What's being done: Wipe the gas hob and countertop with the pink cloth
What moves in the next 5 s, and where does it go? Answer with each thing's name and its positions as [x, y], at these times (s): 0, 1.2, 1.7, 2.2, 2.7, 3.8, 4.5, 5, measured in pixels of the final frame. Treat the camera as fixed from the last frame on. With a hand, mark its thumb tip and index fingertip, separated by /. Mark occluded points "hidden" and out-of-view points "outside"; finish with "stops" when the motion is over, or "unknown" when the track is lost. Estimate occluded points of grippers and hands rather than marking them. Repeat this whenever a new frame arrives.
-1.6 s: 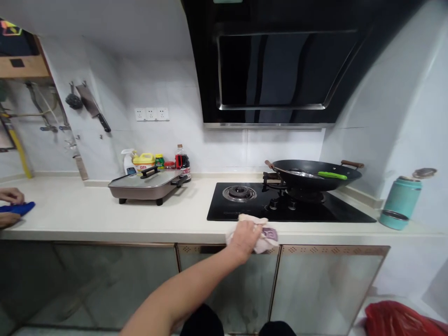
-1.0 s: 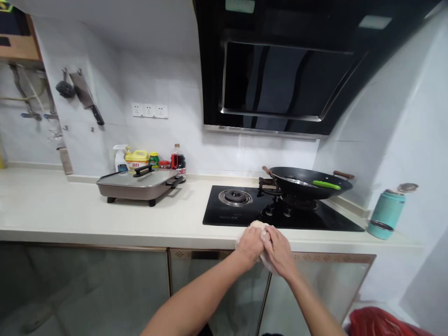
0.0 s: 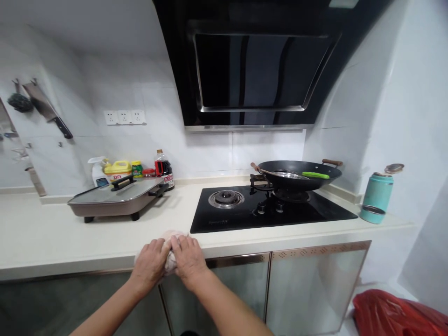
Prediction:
pink cloth: [171, 252] [259, 240] [224, 245] [308, 238] [317, 211] [278, 202] [248, 203] [208, 218]
left hand: [161, 254]/[171, 244] [257, 254]/[263, 232] [201, 237]/[202, 230] [177, 235]/[177, 232] [178, 236]/[176, 235] [177, 239]/[176, 238] [176, 236]/[175, 239] [175, 235]/[175, 240]
right hand: [174, 263]/[171, 238] [258, 258]/[259, 229] [235, 246]/[230, 235] [314, 243]/[308, 227] [317, 210]/[320, 201] [274, 203]/[271, 200] [243, 202]/[243, 200] [204, 224]/[204, 215]

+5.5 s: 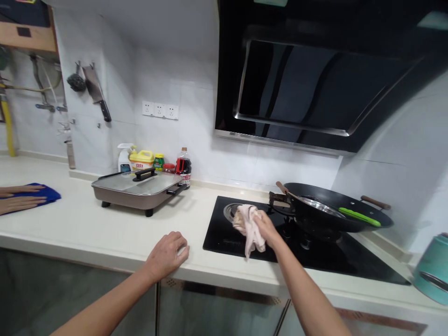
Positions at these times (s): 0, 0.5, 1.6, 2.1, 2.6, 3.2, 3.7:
pink cloth: [250, 229] [265, 228] [201, 267] [215, 244] [225, 227] [213, 240] [255, 229]
left hand: [185, 246]/[184, 251] [186, 247]/[185, 251] [185, 235]/[185, 240] [187, 238]/[187, 244] [182, 236]/[181, 241] [175, 231]/[175, 240] [178, 231]/[176, 240]
right hand: [253, 215]/[251, 215] [261, 218]/[266, 215] [198, 267]/[196, 256] unknown

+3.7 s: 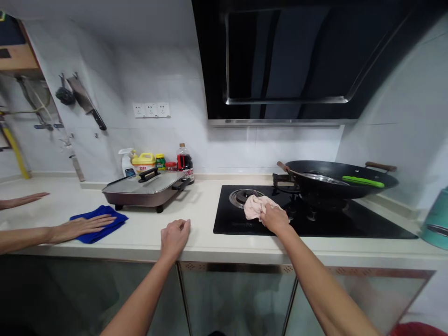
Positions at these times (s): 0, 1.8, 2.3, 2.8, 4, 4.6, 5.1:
pink cloth: [260, 209] [307, 207] [295, 207] [284, 200] [261, 209] [261, 217] [238, 226]
right hand: [264, 213]/[267, 208] [300, 204]/[302, 206] [305, 219]/[297, 216] [279, 200]/[281, 201] [257, 214]/[260, 214] [257, 222]/[259, 221] [232, 238]/[233, 232]

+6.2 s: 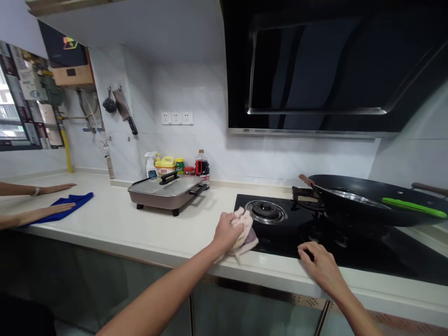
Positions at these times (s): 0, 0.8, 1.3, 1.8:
pink cloth: [242, 232] [240, 229] [227, 203] [210, 199]
left hand: [241, 227]/[241, 225] [246, 237]/[246, 227] [238, 203]/[236, 199] [221, 199]/[215, 195]
right hand: [300, 251]/[297, 254] [300, 255]/[299, 254] [302, 262]/[303, 258] [305, 260]/[305, 258]

